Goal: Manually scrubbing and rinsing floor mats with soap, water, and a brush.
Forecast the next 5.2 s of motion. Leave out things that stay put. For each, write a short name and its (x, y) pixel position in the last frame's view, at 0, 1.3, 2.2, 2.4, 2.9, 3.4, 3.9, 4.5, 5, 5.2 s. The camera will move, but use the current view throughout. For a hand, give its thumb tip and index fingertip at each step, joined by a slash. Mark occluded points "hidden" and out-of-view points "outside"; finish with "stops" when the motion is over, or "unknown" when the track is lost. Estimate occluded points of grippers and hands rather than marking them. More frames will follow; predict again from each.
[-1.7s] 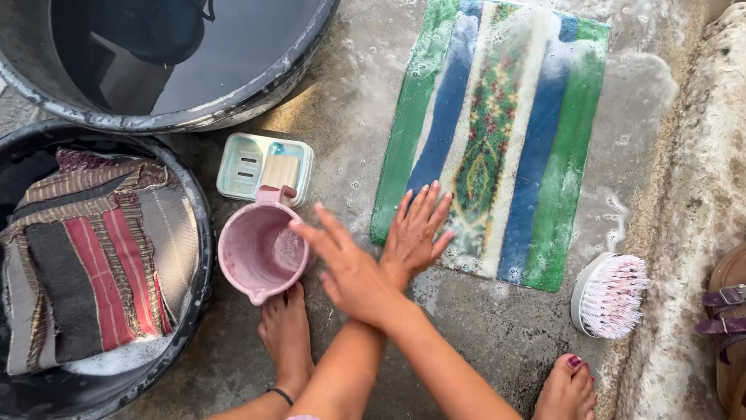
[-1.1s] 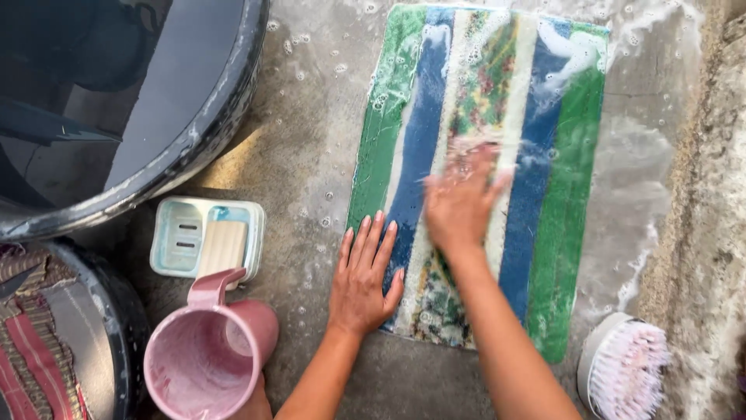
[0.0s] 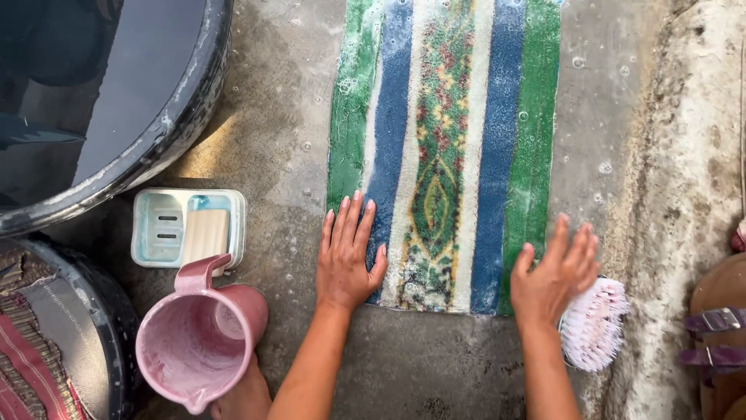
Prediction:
white oval scrub brush: (592, 324) (576, 256) (468, 239) (477, 201) (512, 82) (471, 258) (466, 324) (493, 171) (461, 155) (448, 254)
left hand: (380, 246)/(369, 199) (379, 255)/(367, 209) (377, 256)/(364, 211) (378, 256)/(364, 210) (375, 244)/(360, 194) (386, 256)/(368, 213) (403, 295)/(367, 260) (416, 266)/(403, 209) (414, 262)/(399, 204) (416, 261)/(391, 204)
right hand: (528, 246)/(565, 216) (545, 270)/(603, 223) (442, 258)/(478, 212) (457, 217)/(496, 186) (486, 97)/(541, 65) (457, 278)/(497, 238) (452, 350)/(494, 303) (480, 195)/(497, 139) (450, 176)/(467, 122) (429, 264)/(439, 210)

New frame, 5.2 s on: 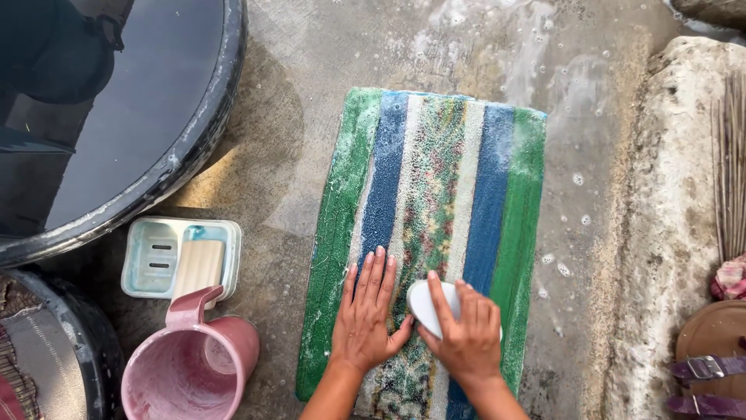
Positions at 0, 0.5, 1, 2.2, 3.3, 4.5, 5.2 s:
white oval scrub brush: (443, 309) (510, 101) (482, 263) (486, 248) (393, 193) (441, 99) (514, 151)
left hand: (410, 315)/(389, 256) (403, 312)/(385, 253) (412, 327)/(442, 280) (469, 277)/(499, 217) (382, 222)/(410, 171) (444, 126)/(447, 70) (499, 177)/(533, 122)
right hand: (423, 317)/(435, 267) (482, 112)/(520, 70) (520, 289)/(549, 259) (494, 306)/(521, 273) (491, 307)/(513, 276) (497, 303)/(520, 273) (493, 303)/(518, 272)

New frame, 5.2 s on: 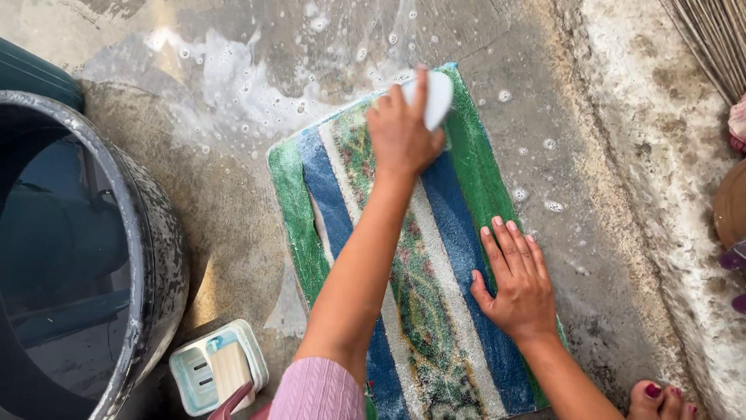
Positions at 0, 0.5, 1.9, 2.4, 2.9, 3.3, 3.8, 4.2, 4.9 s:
white oval scrub brush: (424, 102) (440, 65) (497, 214) (395, 140) (335, 141) (406, 247) (417, 322) (296, 203) (373, 382)
left hand: (432, 131)/(419, 64) (457, 94)/(425, 34) (490, 246)/(490, 177) (409, 167)/(379, 110) (362, 165)/(320, 116) (423, 264)/(402, 211) (435, 321)/(405, 276) (333, 209)/(275, 174) (413, 381)/(322, 354)
right hand: (478, 270)/(486, 227) (483, 267)/(495, 224) (491, 259)/(512, 226) (497, 254)/(510, 223) (507, 251)/(507, 221) (507, 250)/(510, 221) (514, 253)/(516, 223) (512, 253)/(516, 226) (527, 262)/(524, 220)

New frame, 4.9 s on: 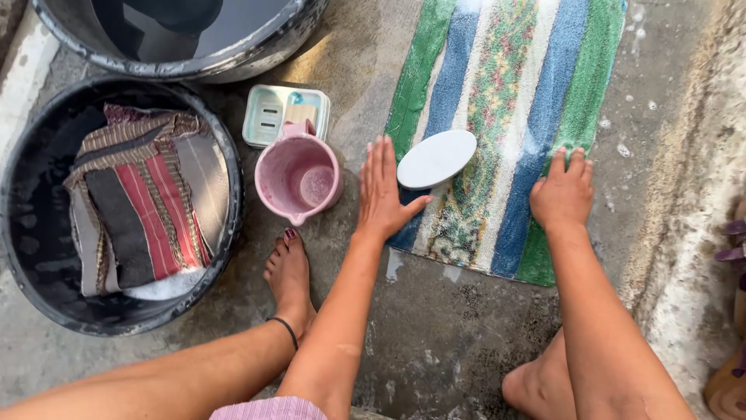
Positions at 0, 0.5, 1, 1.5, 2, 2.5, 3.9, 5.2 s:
white oval scrub brush: (436, 160) (436, 160) (432, 133) (408, 158) (382, 135) (398, 178) (455, 168) (455, 168)
left hand: (432, 203)/(389, 138) (429, 213)/(376, 167) (427, 213)/(368, 162) (422, 210)/(367, 157) (418, 205)/(361, 158) (390, 181)/(351, 160) (398, 172)/(389, 145) (395, 172)/(385, 146)
right hand: (546, 179)/(564, 147) (491, 193)/(487, 154) (425, 168)/(396, 130) (398, 190)/(376, 140) (372, 146)/(354, 93) (388, 189)/(374, 149) (417, 201)/(416, 193) (415, 197)/(410, 191)

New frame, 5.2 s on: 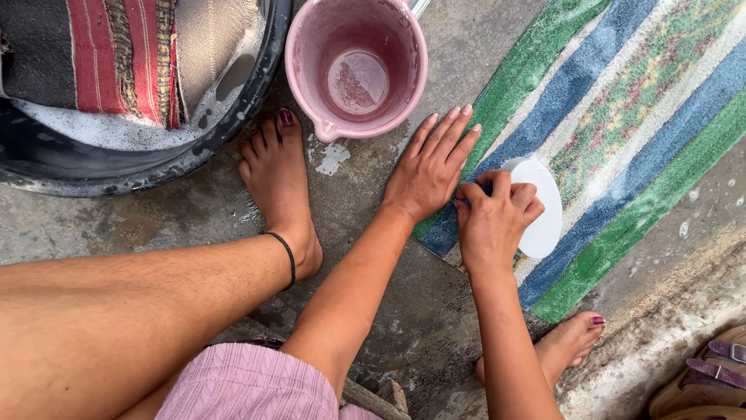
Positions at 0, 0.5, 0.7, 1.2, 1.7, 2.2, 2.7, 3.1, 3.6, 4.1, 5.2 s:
left hand: (461, 160)/(476, 124) (460, 157)/(475, 121) (459, 157)/(474, 120) (475, 170)/(474, 118) (475, 170)/(476, 118) (477, 171)/(476, 119) (475, 173)/(477, 121) (476, 174)/(479, 122) (475, 173)/(477, 123) (473, 177)/(477, 124) (474, 179)/(483, 131)
right hand: (461, 201)/(462, 193) (461, 203)/(472, 197) (458, 202)/(468, 197) (455, 197)/(465, 192) (456, 194)/(473, 182) (457, 196)/(469, 190) (463, 192)/(474, 187) (465, 189)/(478, 182) (465, 203)/(475, 195) (580, 232)/(587, 239) (686, 303)/(699, 288)

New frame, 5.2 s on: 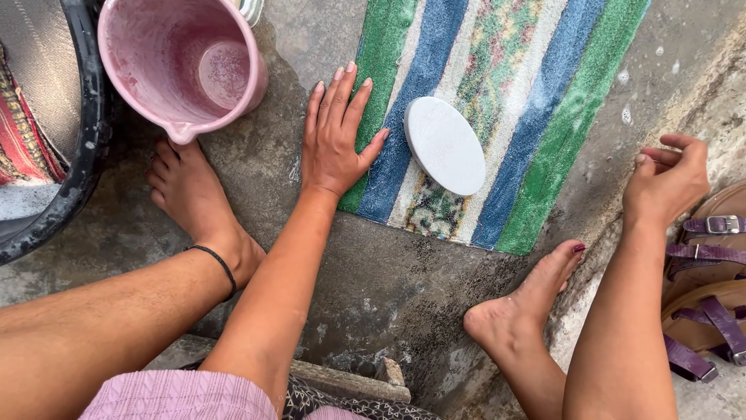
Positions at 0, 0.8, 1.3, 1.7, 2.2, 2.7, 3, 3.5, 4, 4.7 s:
white oval scrub brush: (444, 146) outside (481, 129) (470, 209) (545, 160) (520, 142) (559, 91) outside outside (497, 104)
left hand: (385, 129)/(368, 79) (381, 118)/(361, 65) (367, 113)/(371, 65) (426, 123)/(430, 70) (470, 149)/(486, 85) (462, 145)/(470, 75) (472, 89)/(489, 28) (466, 77)/(478, 8) (466, 73)/outside (451, 71)/outside
right hand: (659, 168)/(665, 148) (542, 23)/outside (469, 148)/(492, 96) (469, 239)/(469, 180) (533, 187)/(544, 137) (500, 169)/(525, 110) (535, 124)/(568, 50) outside (555, 22)/outside (484, 114)/(479, 74)

